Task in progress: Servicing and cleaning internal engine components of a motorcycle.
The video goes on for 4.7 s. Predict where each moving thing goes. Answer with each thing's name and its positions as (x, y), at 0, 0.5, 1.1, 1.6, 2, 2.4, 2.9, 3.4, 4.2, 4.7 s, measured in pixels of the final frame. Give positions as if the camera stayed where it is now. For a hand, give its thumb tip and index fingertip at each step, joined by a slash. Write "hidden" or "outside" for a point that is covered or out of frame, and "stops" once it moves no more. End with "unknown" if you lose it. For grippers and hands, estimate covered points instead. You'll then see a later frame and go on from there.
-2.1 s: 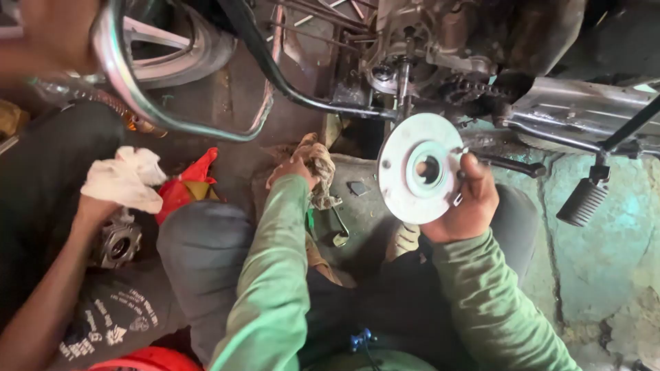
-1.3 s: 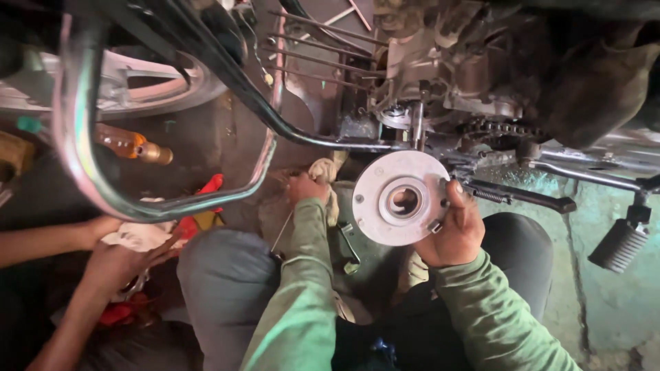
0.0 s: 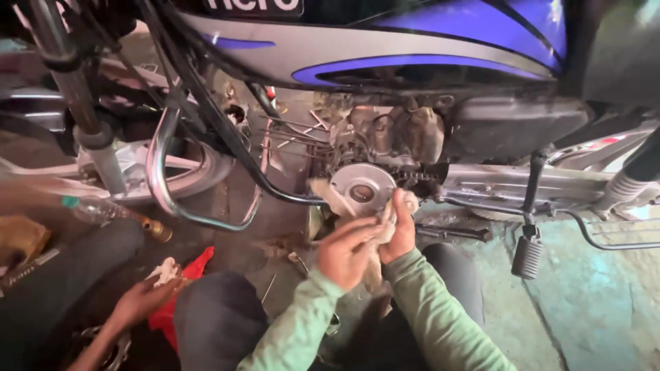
round metal stator plate: (362, 192) (380, 185) (373, 197) (395, 202) (392, 202) (392, 208) (383, 201) (381, 196) (390, 202) (389, 209)
dirty beige rag: (369, 229) (393, 208) (391, 233) (370, 245) (388, 227) (364, 243) (394, 235) (326, 213) (388, 232) (386, 239)
left hand: (369, 241)/(379, 227) (393, 221)/(399, 194) (381, 220)/(395, 201) (364, 246)/(360, 239) (419, 257)/(422, 222) (353, 249)/(362, 237) (387, 236)/(400, 220) (403, 244)/(407, 233) (394, 231)/(387, 219) (392, 256)/(402, 243)
right hand: (401, 197)/(382, 192) (408, 197)/(376, 178) (412, 187)/(376, 166) (441, 199)/(407, 162) (426, 198)/(391, 168) (434, 199)/(402, 171) (416, 197)/(391, 168) (418, 192)/(386, 163) (412, 202)/(403, 174) (424, 201)/(397, 175)

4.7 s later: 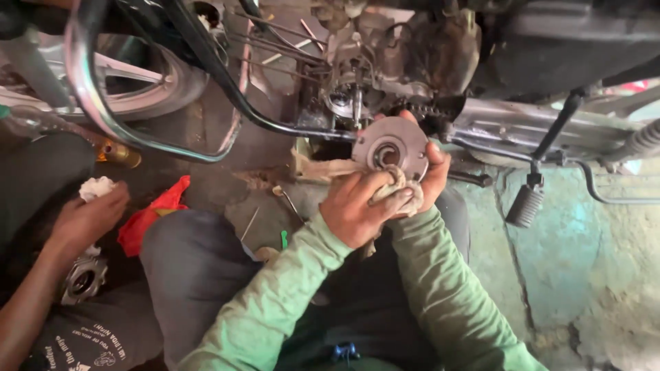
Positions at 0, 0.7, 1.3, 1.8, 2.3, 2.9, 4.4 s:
round metal stator plate: (390, 151) (388, 168) (378, 176) (367, 177) (379, 174) (372, 172) (381, 169)
dirty beige rag: (387, 188) (375, 205) (343, 200) (372, 212) (278, 189) (355, 195) (376, 201)
left hand: (391, 207)/(407, 193) (370, 211)/(375, 182) (341, 169)/(339, 158) (376, 221)/(372, 197) (313, 183)/(317, 172) (374, 213)/(377, 198) (383, 229)/(380, 201)
right hand: (433, 144)/(402, 110) (436, 151)/(397, 131) (417, 158)/(388, 136) (404, 161)/(374, 149) (414, 157)/(392, 133) (394, 170)/(383, 139) (415, 162)/(389, 135)

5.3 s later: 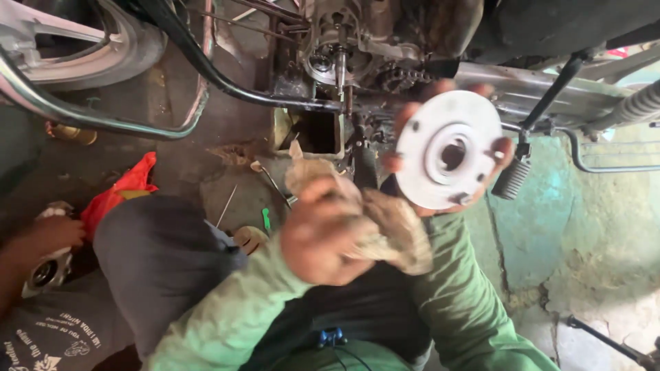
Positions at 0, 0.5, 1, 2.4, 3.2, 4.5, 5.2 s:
round metal stator plate: (449, 150) (415, 148) (406, 152) (381, 149) (369, 180) (397, 173) (398, 155)
dirty beige rag: (376, 222) (383, 204) (427, 216) (349, 193) (338, 134) (254, 146) (261, 183)
left hand: (374, 251)/(371, 226) (415, 228)/(415, 184) (454, 268)/(464, 210) (334, 202)/(335, 175) (326, 86)/(322, 74) (197, 108)/(171, 78) (232, 163)/(227, 157)
right hand: (495, 140)/(460, 97) (481, 147)/(441, 108) (489, 157)/(450, 105) (441, 138)/(389, 85) (412, 166)/(348, 120) (472, 150)/(366, 110) (430, 113)/(365, 101)

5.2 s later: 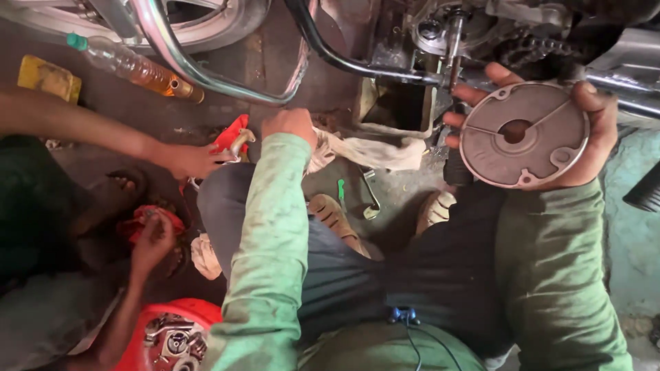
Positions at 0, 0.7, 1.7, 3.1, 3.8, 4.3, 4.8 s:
round metal stator plate: (523, 135) (498, 132) (487, 117) (476, 154) (466, 152) (443, 146) (441, 129)
dirty beige rag: (345, 150) (329, 144) stops
small green-handled blade: (341, 192) hidden hidden hidden hidden hidden (423, 67)
left hand: (316, 128)/(312, 121) (188, 223)/(188, 220) (374, 176)/(377, 172) (450, 144)/(458, 96) (460, 169)/(490, 124) (459, 158)/(475, 102) (418, 132)/(422, 72)
right hand: (587, 86)/(488, 69) (589, 110)/(490, 50) (557, 75)/(490, 57) (573, 165)/(476, 64) (567, 150)/(462, 68) (486, 166)/(442, 95) (453, 156)/(443, 113)

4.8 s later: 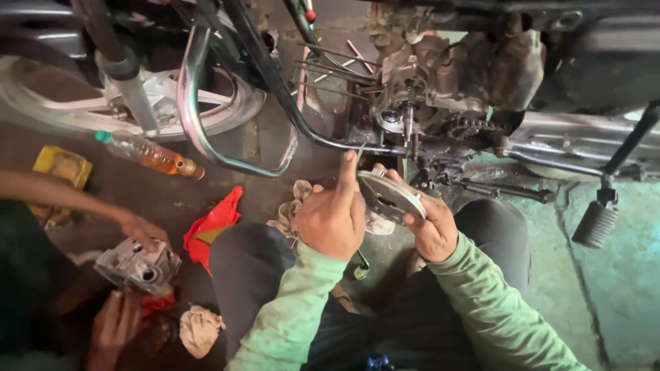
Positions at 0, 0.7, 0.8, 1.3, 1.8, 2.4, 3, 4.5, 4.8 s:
round metal stator plate: (391, 197) (397, 211) (401, 212) (403, 222) (410, 232) (408, 238) (428, 243) (409, 227) (415, 195)
small green-handled blade: (357, 160) (341, 180) (352, 184) (359, 210) (367, 238) (359, 241) (350, 245) hidden hidden
left hand: (370, 199)/(364, 160) (348, 194)/(366, 178) (353, 200)/(370, 190) (372, 216)/(384, 201) (366, 245)/(378, 228) (363, 246)/(379, 229) (366, 274)/(385, 261) (368, 249)/(385, 222) (356, 233)/(372, 212)
right hand: (402, 216)/(391, 185) (418, 194)/(401, 188) (421, 195)/(401, 189) (423, 209)/(405, 206) (433, 208)/(415, 207) (428, 217)/(411, 215) (444, 224)/(427, 224) (426, 222)/(409, 224) (444, 192)/(421, 179)

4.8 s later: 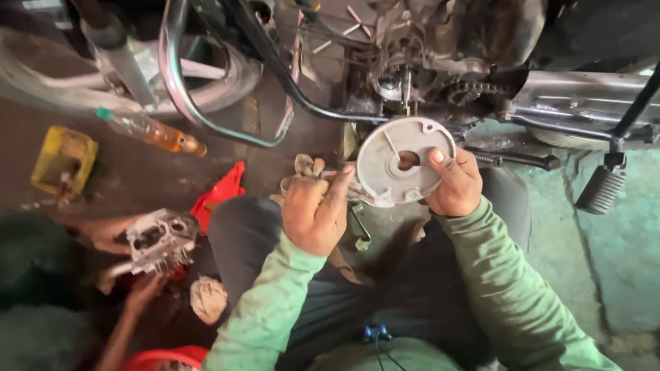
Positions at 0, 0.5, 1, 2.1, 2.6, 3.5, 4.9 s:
round metal stator plate: (406, 160) (423, 132) (417, 129) (424, 143) (424, 142) (405, 138) (420, 125)
small green-handled blade: hidden (337, 171) (348, 161) (384, 186) (377, 176) (363, 156) (392, 181)
left hand: (343, 198)/(357, 175) (348, 182)/(342, 156) (367, 177)/(365, 171) (382, 185)/(385, 179) (376, 189)/(380, 179) (359, 166)/(362, 150) (384, 187)/(386, 167)
right hand: (435, 156)/(413, 143) (455, 137)/(439, 110) (449, 139)/(428, 110) (455, 144)/(441, 117) (453, 144)/(439, 113) (455, 155)/(423, 118) (449, 154)/(432, 117)

